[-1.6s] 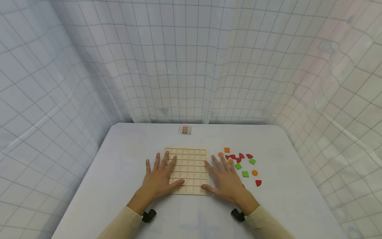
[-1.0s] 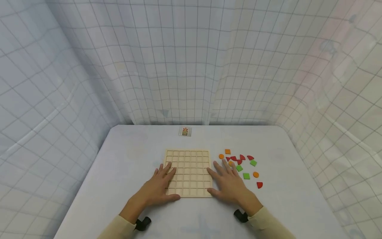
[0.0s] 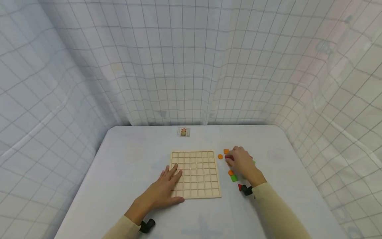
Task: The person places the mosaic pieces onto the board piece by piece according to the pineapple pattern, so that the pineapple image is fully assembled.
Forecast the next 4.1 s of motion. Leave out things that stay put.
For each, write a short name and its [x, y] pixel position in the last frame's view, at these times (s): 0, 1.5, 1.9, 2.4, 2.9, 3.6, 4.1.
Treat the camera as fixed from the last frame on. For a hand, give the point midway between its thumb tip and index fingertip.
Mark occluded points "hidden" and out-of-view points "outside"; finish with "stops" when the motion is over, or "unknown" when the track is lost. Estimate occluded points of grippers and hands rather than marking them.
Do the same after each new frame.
red triangle piece: [227, 157] [196, 158] [193, 159] stops
right hand: [220, 159] [191, 156] [187, 157] [186, 160] [188, 162] [204, 153] [218, 151]

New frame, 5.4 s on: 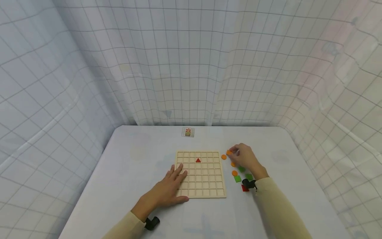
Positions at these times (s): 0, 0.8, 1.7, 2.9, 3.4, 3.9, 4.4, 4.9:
orange square piece: [229, 153] [221, 160] [201, 166] stops
right hand: [223, 154] [214, 160] [196, 167] [191, 167] [194, 166] [211, 159] [227, 158] [229, 160]

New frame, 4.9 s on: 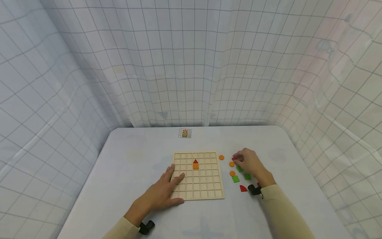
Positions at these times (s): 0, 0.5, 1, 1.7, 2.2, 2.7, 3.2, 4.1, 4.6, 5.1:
red quarter-circle piece: [234, 159] [234, 159] [232, 156] [220, 158] [206, 165] [205, 166] stops
right hand: [227, 160] [227, 161] [225, 157] [213, 159] [199, 166] [198, 166] [198, 167] [197, 166] [196, 167] [200, 164]

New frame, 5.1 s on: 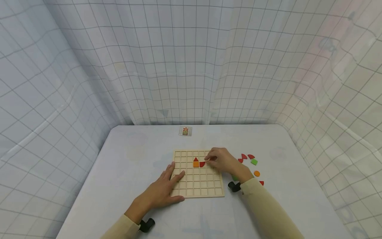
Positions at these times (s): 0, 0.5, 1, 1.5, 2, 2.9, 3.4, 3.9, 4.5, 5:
red quarter-circle piece: [241, 161] [240, 161] [240, 161] [240, 161] [238, 161] [221, 156] [203, 156] [191, 159] [188, 161] [188, 162]
right hand: [200, 162] [215, 158] [229, 159] [233, 162] [230, 164] [214, 158] [196, 159] [184, 161] [181, 163] [181, 164]

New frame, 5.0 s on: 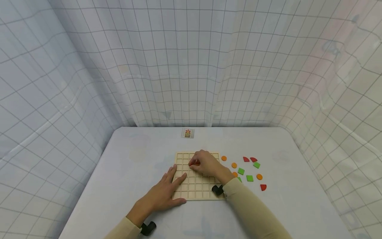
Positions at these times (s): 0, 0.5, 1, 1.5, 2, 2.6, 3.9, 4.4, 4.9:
orange circle piece: [224, 159] [224, 159] [224, 159] [224, 159] hidden hidden [224, 158] [220, 161] [212, 167]
right hand: [183, 166] [184, 168] [184, 168] [185, 168] [195, 162] [213, 157] [218, 159] [213, 162] [205, 169]

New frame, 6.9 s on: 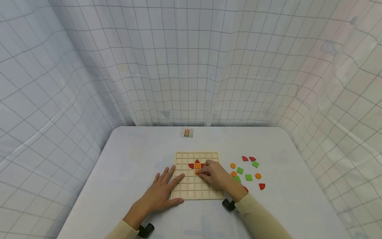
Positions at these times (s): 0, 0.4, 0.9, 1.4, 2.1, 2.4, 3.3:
red quarter-circle piece: [245, 159] [245, 159] [245, 159] [245, 159] [244, 160] [244, 160] [227, 163]
right hand: [191, 175] [192, 174] [204, 169] [227, 160] [236, 162] [236, 162] [220, 165]

